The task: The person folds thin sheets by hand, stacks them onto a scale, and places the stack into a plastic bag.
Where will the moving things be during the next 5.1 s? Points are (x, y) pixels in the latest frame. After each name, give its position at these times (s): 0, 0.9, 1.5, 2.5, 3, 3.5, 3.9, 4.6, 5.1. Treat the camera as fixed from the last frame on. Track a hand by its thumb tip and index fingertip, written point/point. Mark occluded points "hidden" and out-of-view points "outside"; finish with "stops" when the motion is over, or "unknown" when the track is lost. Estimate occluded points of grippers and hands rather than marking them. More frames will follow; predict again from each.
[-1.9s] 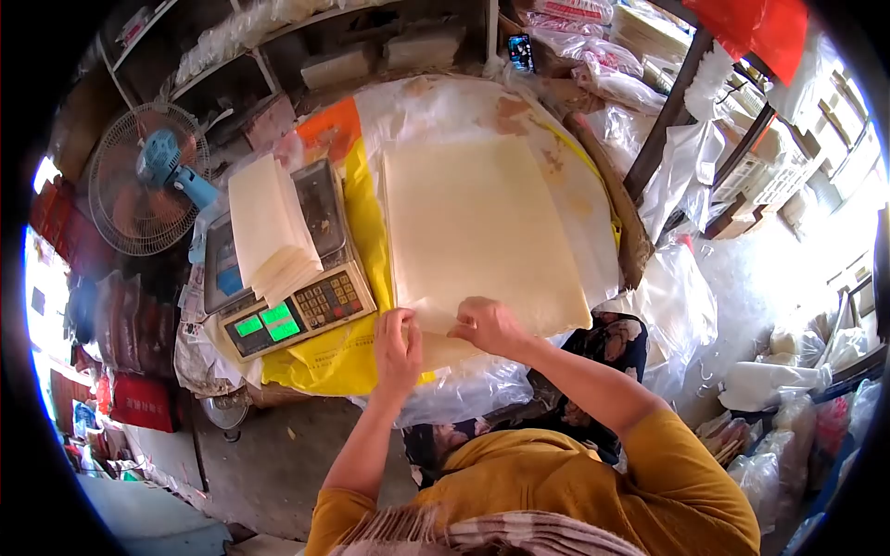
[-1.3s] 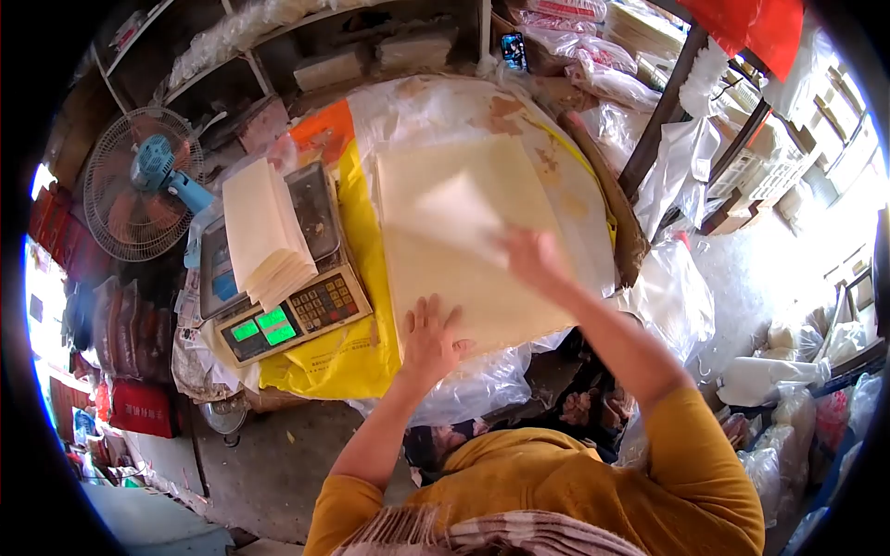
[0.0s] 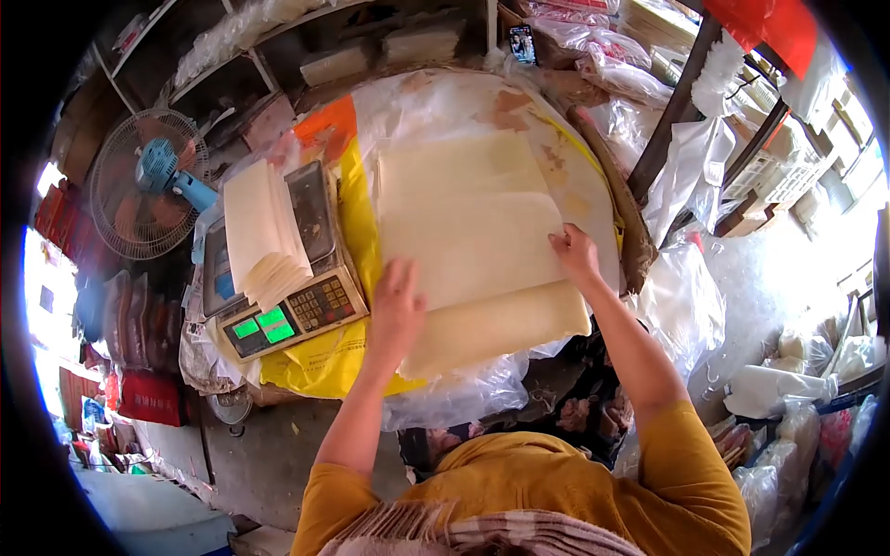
thin cream sheet: (476, 250) (480, 240) (468, 262) (483, 254) (476, 252) (255, 185) (252, 215) (263, 217) (258, 219)
left hand: (424, 294)/(407, 261) (423, 311)/(426, 281) (427, 323)/(420, 299) (445, 259)/(422, 229) (446, 259)/(412, 230) (261, 252)/(227, 210) (235, 253)/(229, 227) (274, 221)/(250, 207) (417, 362)/(388, 329)
right hand: (551, 238)/(565, 243) (476, 294)/(461, 263) (536, 295)/(532, 294) (530, 246)/(547, 243) (504, 262)/(512, 236) (490, 309)/(486, 282) (491, 309)/(486, 283) (493, 308)/(488, 282) (450, 354)/(445, 350)

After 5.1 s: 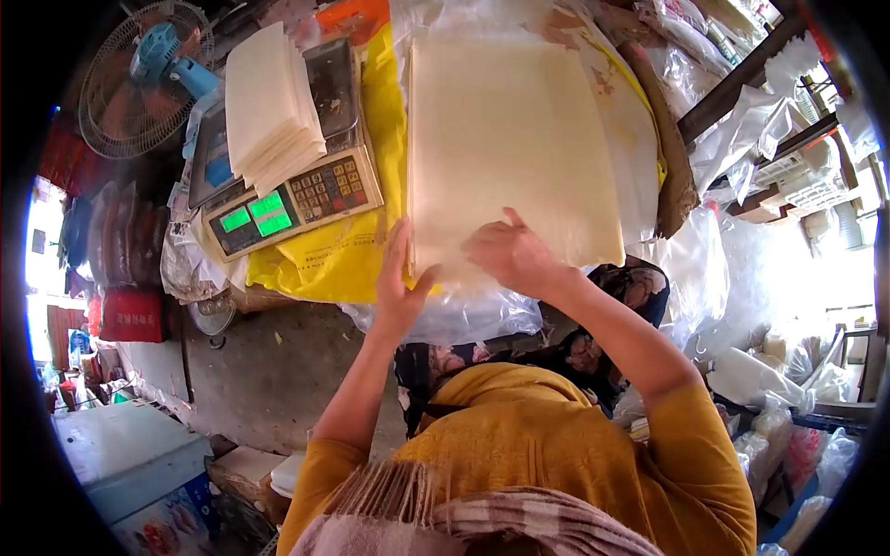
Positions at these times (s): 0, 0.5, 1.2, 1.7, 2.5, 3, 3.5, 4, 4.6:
thin cream sheet: (509, 153) (512, 155) (515, 150) (517, 137) (555, 101) (518, 192) (519, 190) (512, 157) (531, 146)
left hand: (437, 267)/(409, 223) (444, 278)/(410, 226) (442, 271)/(425, 225) (427, 218)/(422, 216) (487, 261)/(481, 219) (436, 238)/(451, 229) (436, 237)/(442, 226) (486, 224)/(463, 177) (446, 228)/(455, 185)
right hand: (479, 260)/(473, 255) (462, 275)/(465, 272) (504, 203)/(503, 201) (484, 240)/(513, 237) (606, 178)/(603, 171) (599, 302)/(575, 291) (631, 238)/(625, 234) (595, 174)/(602, 164) (512, 208)/(502, 164)

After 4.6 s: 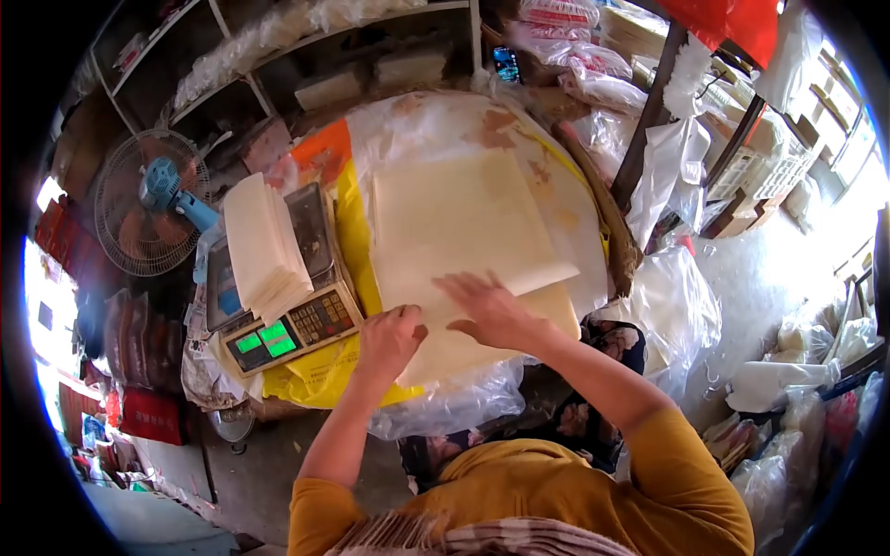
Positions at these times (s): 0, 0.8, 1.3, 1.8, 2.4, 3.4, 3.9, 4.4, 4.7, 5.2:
thin cream sheet: (470, 259) (469, 273) (468, 296) (472, 274) (465, 284) (256, 231) stops
thin cream sheet: hidden hidden hidden hidden hidden (448, 269) (461, 264) (459, 255) (462, 255) (472, 264)
left hand: (414, 339)/(415, 303) (443, 321)/(420, 282) (418, 318)/(408, 294) (450, 288)/(432, 260) (461, 330)/(451, 301) (274, 282)/(244, 259) (369, 345)/(349, 318) (413, 368)/(415, 349) (470, 358)/(454, 323) (429, 322)/(414, 295)
right hand: (460, 315)/(444, 282) (513, 293)/(527, 269) (525, 305)/(525, 275) (499, 275)/(501, 243) (485, 303)/(489, 279) (454, 351)/(445, 349) (446, 369)/(446, 370) (457, 300)/(461, 292) (494, 299)/(482, 284) (506, 347)/(490, 329)

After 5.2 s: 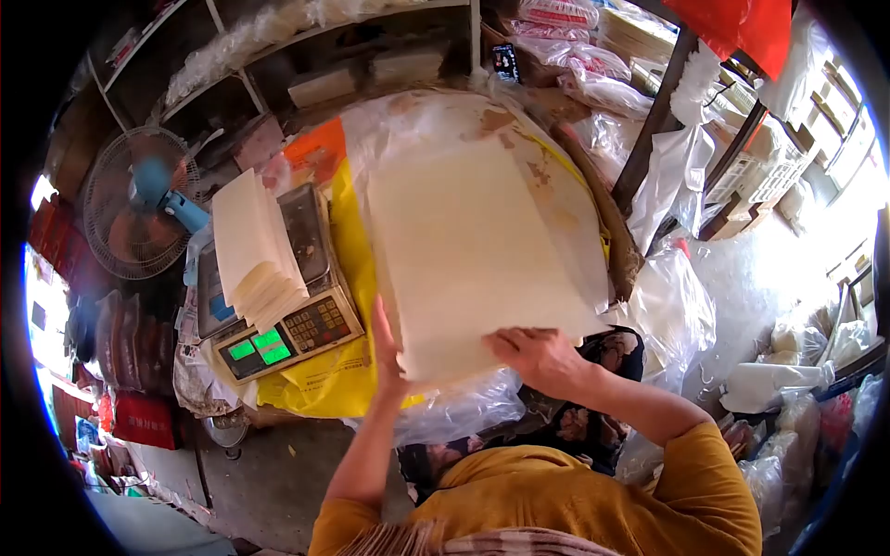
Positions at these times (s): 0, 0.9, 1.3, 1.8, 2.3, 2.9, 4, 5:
thin cream sheet: (476, 271) (463, 268) (465, 268) (441, 277) (466, 279) (474, 276) (242, 189) (258, 248)
left hand: (430, 330)/(414, 302) (455, 333)/(437, 297) (424, 331)/(423, 313) (392, 299)/(360, 274) (442, 323)/(423, 281) (426, 280)/(399, 257) (240, 238)/(218, 201) (276, 246)/(257, 217)
right hand: (510, 356)/(495, 338) (534, 279)/(541, 257) (507, 304)/(509, 275) (514, 320)/(487, 306) (512, 296)/(526, 269) (523, 272)/(537, 271) (486, 312)/(489, 281) (488, 311)/(490, 281)

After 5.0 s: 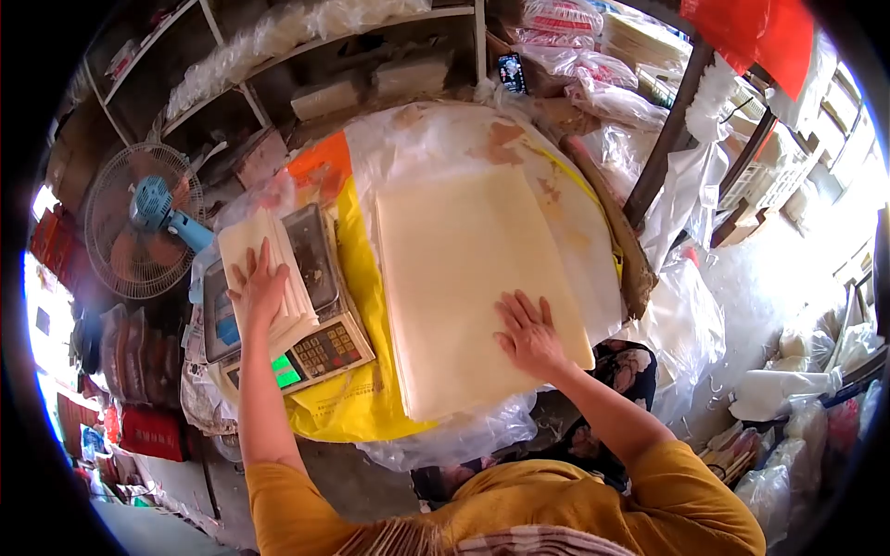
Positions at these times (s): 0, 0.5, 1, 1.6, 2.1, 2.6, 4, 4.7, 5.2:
thin cream sheet: (264, 272) (247, 264) stops
thin cream sheet: (476, 286) (476, 286) (473, 289) (477, 290) (478, 196) (529, 97) (492, 307) (481, 283) (484, 272)
left hand: (282, 271)/(262, 241) (376, 356)/(341, 320) (441, 415)/(397, 373) (478, 415)/(476, 378) (489, 400)/(488, 367) (488, 400)/(488, 368) (415, 378)/(417, 368) (477, 356)/(457, 320) (460, 355)/(459, 317)
right hand: (501, 336)/(502, 305) (492, 348)/(483, 333) (458, 403)/(460, 403) (480, 392)/(469, 357) (568, 264)/(538, 246) (609, 68)/(606, 48) (631, 372)/(618, 346) (555, 280)/(564, 246) (525, 346)/(516, 341)

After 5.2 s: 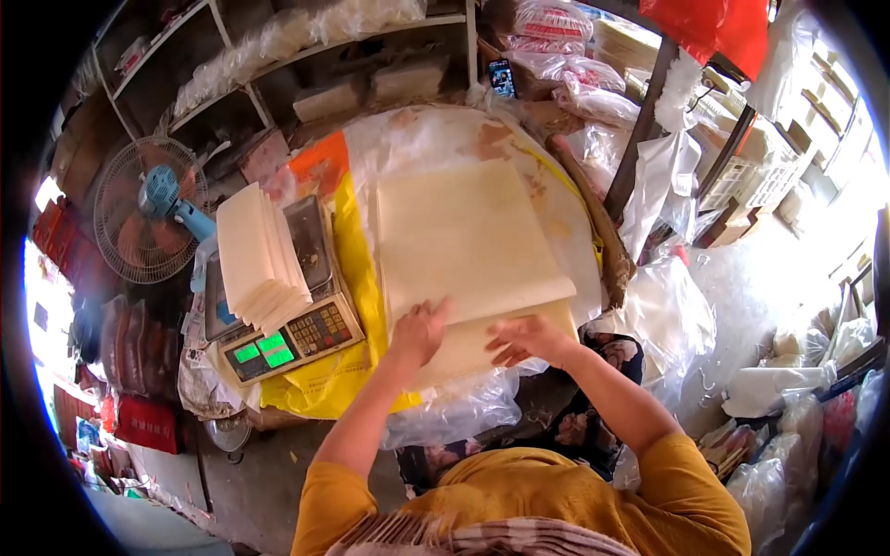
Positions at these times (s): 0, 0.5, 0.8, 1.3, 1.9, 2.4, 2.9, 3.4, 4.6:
thin cream sheet: (470, 261) (427, 251) (465, 283) (468, 281) (472, 276) (463, 280) (234, 217) (257, 259) (248, 239)
thin cream sheet: hidden hidden hidden hidden hidden hidden (456, 272) (456, 272) (450, 231)
left hand: (444, 335)/(444, 299) (418, 316)/(379, 284) (426, 348)/(423, 329) (455, 338)/(441, 300) (448, 287)/(426, 260) (439, 287)/(410, 260) (227, 262)/(207, 229) (261, 273)/(257, 246) (463, 362)/(462, 336)
right hand: (503, 323)/(496, 320) (511, 325)/(485, 303) (525, 320)/(521, 310) (503, 319)/(498, 265) (518, 266)/(534, 265) (492, 290)/(499, 264) (480, 336)/(476, 309) (470, 342)/(462, 332) (484, 260)/(491, 261)

